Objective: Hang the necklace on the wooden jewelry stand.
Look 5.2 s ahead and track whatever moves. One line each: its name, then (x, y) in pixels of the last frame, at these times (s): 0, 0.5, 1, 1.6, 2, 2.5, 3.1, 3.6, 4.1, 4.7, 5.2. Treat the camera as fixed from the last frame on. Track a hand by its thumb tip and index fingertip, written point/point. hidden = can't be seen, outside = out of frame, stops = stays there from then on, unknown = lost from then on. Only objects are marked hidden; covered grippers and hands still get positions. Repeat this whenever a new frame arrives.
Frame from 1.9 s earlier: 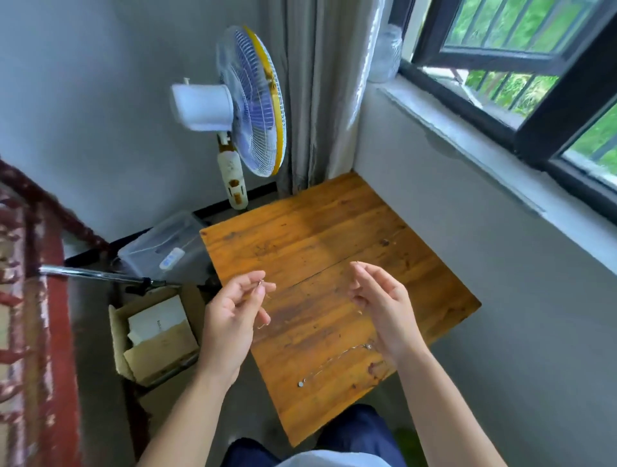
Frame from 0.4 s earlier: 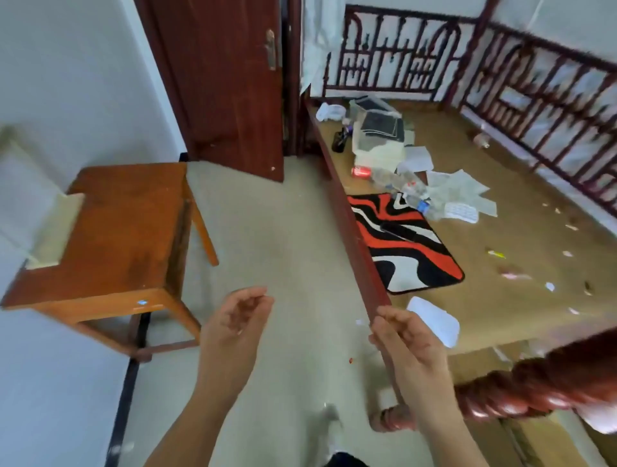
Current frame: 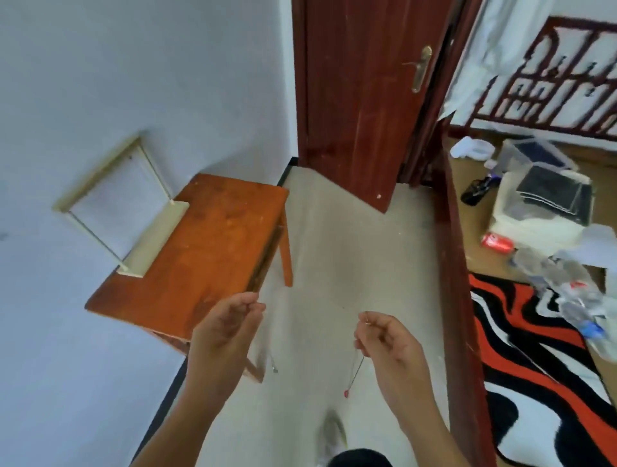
necklace with red pendant: (355, 374) (286, 203) (215, 163) (168, 175) (167, 169) (151, 177) (146, 185) (149, 190) (135, 192) stops
thin silver chain with bead: (272, 354) (214, 205) (155, 166) (154, 182) hidden hidden hidden (152, 190) (147, 194) (142, 177) (153, 182)
left hand: (260, 315)/(261, 303) (211, 195)/(208, 187) (163, 162)/(158, 157) (156, 171)/(142, 171) (149, 161)/(151, 162) (131, 167)/(136, 172) (120, 174)/(125, 180) (122, 177)/(127, 183) (124, 179)/(123, 186) (118, 169)/(121, 171) (131, 178)/(126, 178)
right hand: (362, 333)/(358, 326) (274, 176)/(272, 177) (201, 135)/(199, 141) (155, 147)/(152, 153) (148, 142)/(147, 149) (137, 147)/(139, 156) (118, 149)/(119, 157) (129, 157)/(124, 155) (133, 167)/(134, 161) (150, 193)/(137, 193) (142, 168)/(141, 176)

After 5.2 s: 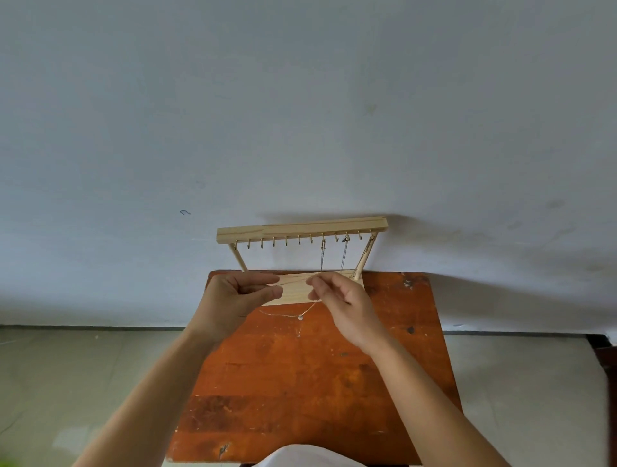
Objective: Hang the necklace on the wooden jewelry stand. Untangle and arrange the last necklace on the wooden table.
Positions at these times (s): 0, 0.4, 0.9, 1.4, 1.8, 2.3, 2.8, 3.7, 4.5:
thin silver chain with bead: (294, 314) (307, 302) (301, 268) (306, 269) (306, 262) (296, 255) (296, 255) hidden hidden
left hand: (279, 290)/(280, 281) (291, 277)/(292, 275) (295, 227)/(296, 229) (299, 225)/(299, 225) (299, 233)/(301, 231) (274, 263)/(270, 250) outside outside unknown
right hand: (315, 282)/(306, 284) (322, 286)/(315, 291) (313, 288)/(301, 293) (317, 285)/(307, 291) (313, 288)/(306, 295) (342, 302)/(343, 284) (256, 411)/(253, 396) outside unknown

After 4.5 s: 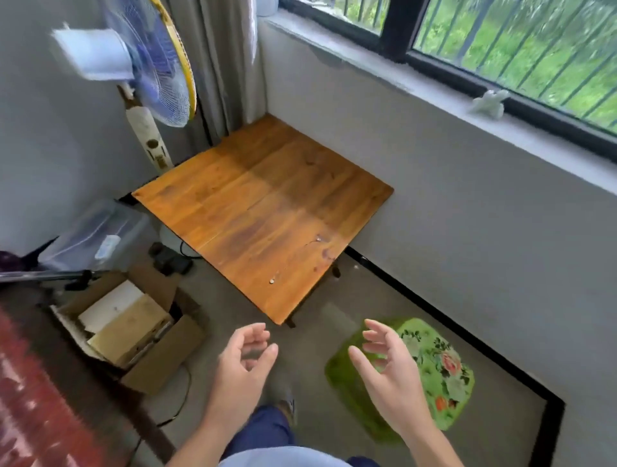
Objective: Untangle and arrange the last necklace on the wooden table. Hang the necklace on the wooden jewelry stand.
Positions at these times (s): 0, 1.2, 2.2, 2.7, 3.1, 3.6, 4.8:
silver necklace with white pendant: (294, 256) (294, 254) (301, 246) (310, 240) (297, 224) (283, 175) (221, 224)
left hand: (275, 348)/(270, 330) (275, 278)/(270, 275) (296, 249)/(291, 246) (305, 238)/(306, 239) (291, 224)/(292, 225) (273, 182)/(275, 181) (204, 224)/(208, 223)
right hand: (352, 354)/(364, 327) (305, 248)/(305, 239) (316, 236)/(315, 239) (317, 238)/(315, 239) (304, 218)/(305, 225) (290, 162)/(287, 167) (240, 209)/(240, 225)

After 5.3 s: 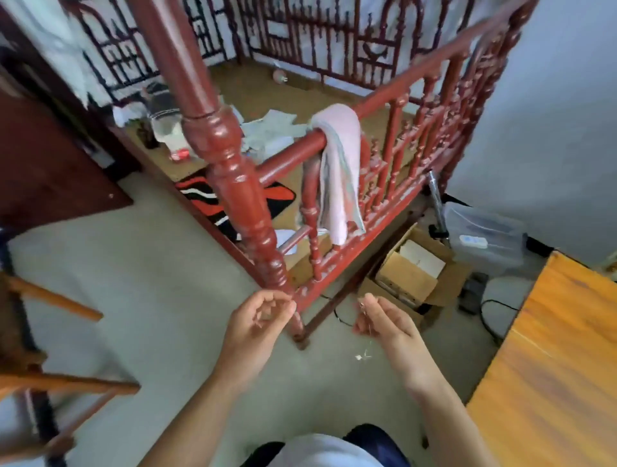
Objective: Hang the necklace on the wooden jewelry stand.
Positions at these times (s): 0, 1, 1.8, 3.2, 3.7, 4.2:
silver necklace with white pendant: (362, 337) outside outside outside outside outside
left hand: (297, 306)/(296, 304) outside outside outside outside outside
right hand: (367, 298)/(359, 324) outside outside outside outside outside

